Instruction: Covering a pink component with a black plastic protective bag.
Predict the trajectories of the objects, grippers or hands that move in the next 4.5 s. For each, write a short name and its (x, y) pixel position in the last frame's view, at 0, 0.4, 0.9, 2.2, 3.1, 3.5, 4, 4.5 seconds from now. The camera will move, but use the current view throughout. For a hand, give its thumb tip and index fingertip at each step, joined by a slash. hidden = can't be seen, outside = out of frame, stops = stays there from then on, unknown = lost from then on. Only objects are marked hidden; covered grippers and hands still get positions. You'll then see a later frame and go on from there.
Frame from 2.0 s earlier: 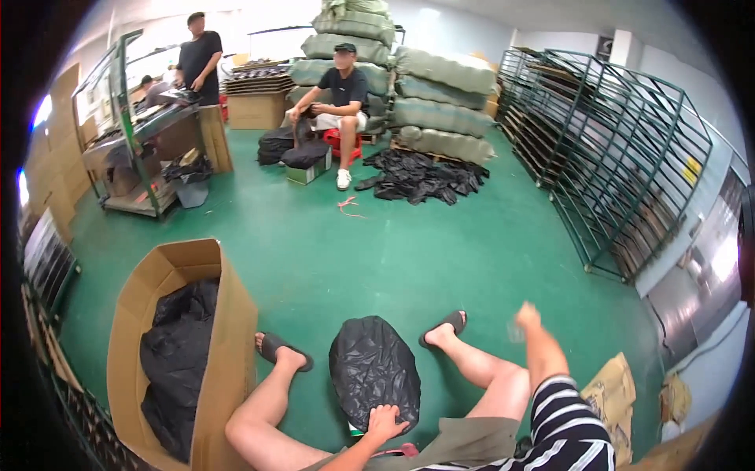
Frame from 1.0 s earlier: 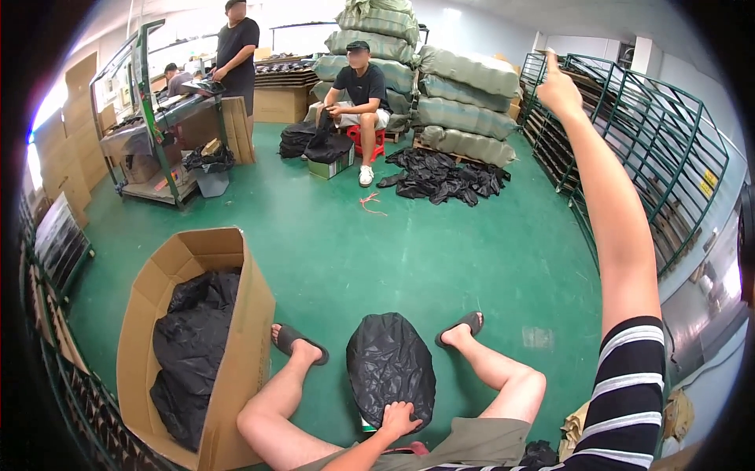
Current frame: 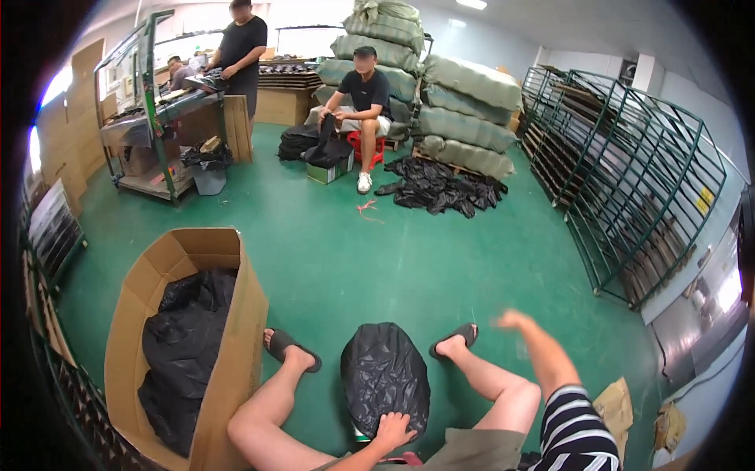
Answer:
left hand: (416, 431)/(405, 423) (401, 442)/(398, 430) (386, 455)/(393, 433) (375, 435)/(390, 418) (376, 450)/(392, 422) (375, 448)/(392, 421) (376, 448)/(393, 423) (376, 445)/(395, 427)
right hand: (489, 324)/(496, 314) (445, 386)/(456, 370) (401, 441)/(396, 411) (417, 435)/(394, 422) (420, 440)/(396, 422) unknown

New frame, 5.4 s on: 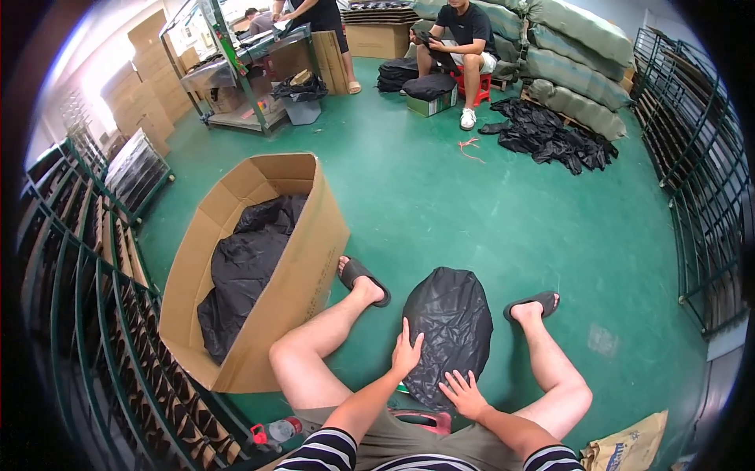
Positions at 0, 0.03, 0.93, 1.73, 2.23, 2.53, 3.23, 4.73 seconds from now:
left hand: (422, 336)/(402, 318) (422, 336)/(401, 318) (410, 321)/(406, 313) (431, 346)/(414, 322) (430, 347)/(413, 323) (426, 348)/(410, 324) (423, 352)/(408, 327) (402, 350)/(393, 362)
right hand: (455, 404)/(441, 386) (454, 403)/(440, 385) (451, 411)/(440, 385) (445, 411)/(444, 381) (476, 344)/(485, 345) (472, 348)/(480, 350) (470, 351)/(477, 352) (477, 361)/(469, 370)

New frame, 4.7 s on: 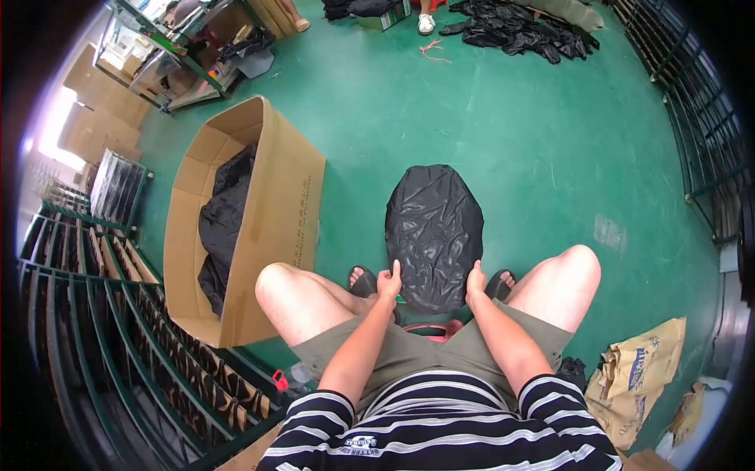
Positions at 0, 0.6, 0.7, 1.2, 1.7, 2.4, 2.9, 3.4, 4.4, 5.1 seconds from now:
left hand: (399, 260)/(395, 274) (392, 260)/(396, 269) (394, 261)/(396, 269) (395, 260)/(399, 277) (389, 260)/(393, 275) (395, 265)/(393, 275) (396, 263)/(384, 259) (444, 285)/(443, 248) (437, 303)/(438, 283) (427, 297)/(432, 286)
right hand: (480, 260)/(475, 271) (478, 266)/(475, 271) (481, 269)/(483, 274) (483, 268)/(481, 279) (483, 266)/(475, 280) (473, 258)/(480, 258) (422, 305)/(432, 301) (420, 314)/(430, 309) (440, 249)/(439, 242) (534, 377)/(530, 379)

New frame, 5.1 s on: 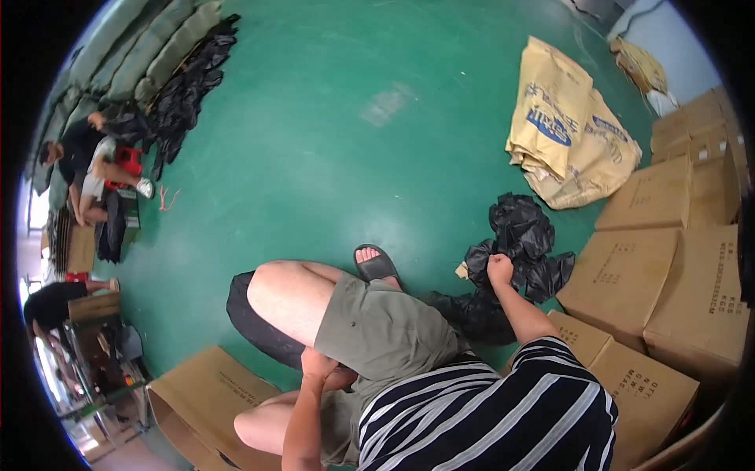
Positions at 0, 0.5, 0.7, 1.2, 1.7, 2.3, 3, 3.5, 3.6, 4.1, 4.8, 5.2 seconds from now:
black plastic protective bag: hidden hidden hidden hidden (505, 242) (366, 136) (188, 317) (192, 324) (190, 324) (186, 350) (178, 340) (196, 344)
left hand: (337, 350)/(331, 340) (334, 353)/(327, 341) (333, 354)/(329, 348) (338, 361)/(330, 354) (333, 360)/(328, 355) (348, 351)/(330, 336) (190, 330)/(212, 341) (177, 340)/(184, 321) (174, 353)/(186, 328) (174, 364)/(177, 346) (182, 356)/(198, 326) (180, 355)/(185, 338)
right hand: (490, 256)/(491, 259) (495, 252)/(499, 249) (485, 251)/(487, 251) (453, 286)/(465, 266) (493, 244)/(501, 243) (396, 137)/(396, 123) (183, 281)/(191, 288) (182, 310)/(184, 298) (162, 288)/(167, 283) (174, 287)/(167, 261) (189, 338)/(186, 333) (218, 368)/(202, 365)

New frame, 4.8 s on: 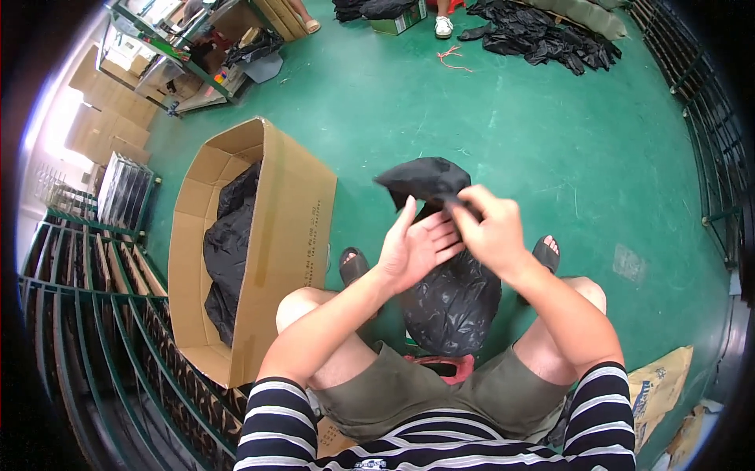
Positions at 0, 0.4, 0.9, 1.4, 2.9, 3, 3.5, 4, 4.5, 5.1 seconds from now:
black plastic protective bag: (427, 184) (437, 217) (438, 240) (435, 277) (455, 278) (462, 269) (460, 281) (473, 291) (482, 276) (447, 373)
left hand: (402, 194)/(449, 204) (396, 185)/(425, 187) (392, 202)/(431, 204) (407, 253)/(427, 262) (369, 253)/(420, 271) (370, 250)/(424, 267) (389, 236)/(439, 268) (390, 251)/(458, 289) (406, 276)/(431, 293) (402, 341)/(408, 357)
right hand: (453, 211)/(458, 204) (424, 262)/(414, 235) (460, 189)/(461, 204) (463, 209)/(433, 225) (521, 239)/(497, 228) (533, 223)/(514, 214) (522, 262)/(488, 245) (514, 227)/(530, 225) (552, 218)/(551, 213) (493, 354)/(511, 354)

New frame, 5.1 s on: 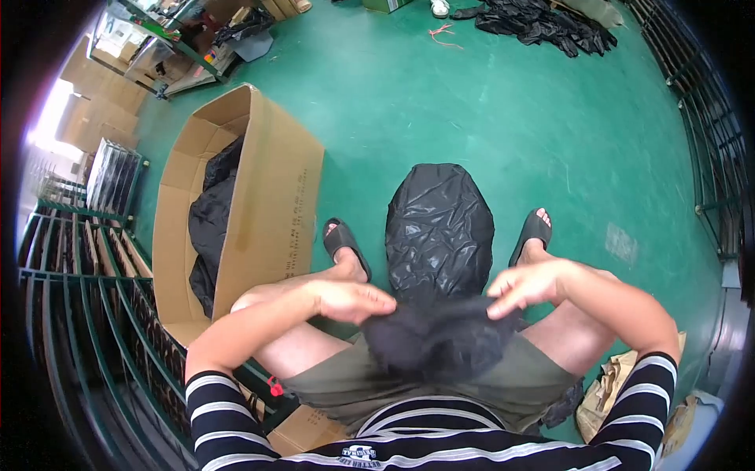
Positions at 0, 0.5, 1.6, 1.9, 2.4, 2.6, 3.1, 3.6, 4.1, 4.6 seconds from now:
black plastic protective bag: (439, 336) (440, 232) (446, 240) (443, 241) (442, 242) stops
left hand: (392, 300)/(398, 319) (401, 171)/(410, 176) (396, 217)/(391, 229) (393, 247)/(393, 261) (388, 249)/(392, 264) (388, 252)/(391, 269) (389, 250)/(380, 256) (459, 302)/(452, 268) (463, 307)/(458, 273) (455, 318)/(451, 284)
right hand: (488, 317)/(506, 318) (469, 165)/(464, 168) (491, 241)/(494, 248) (490, 262)/(490, 270) (488, 267)/(483, 282) (487, 269)/(481, 286) (482, 266)/(483, 282) (492, 273)/(493, 283) (482, 203)/(490, 202) (485, 206)/(489, 208)

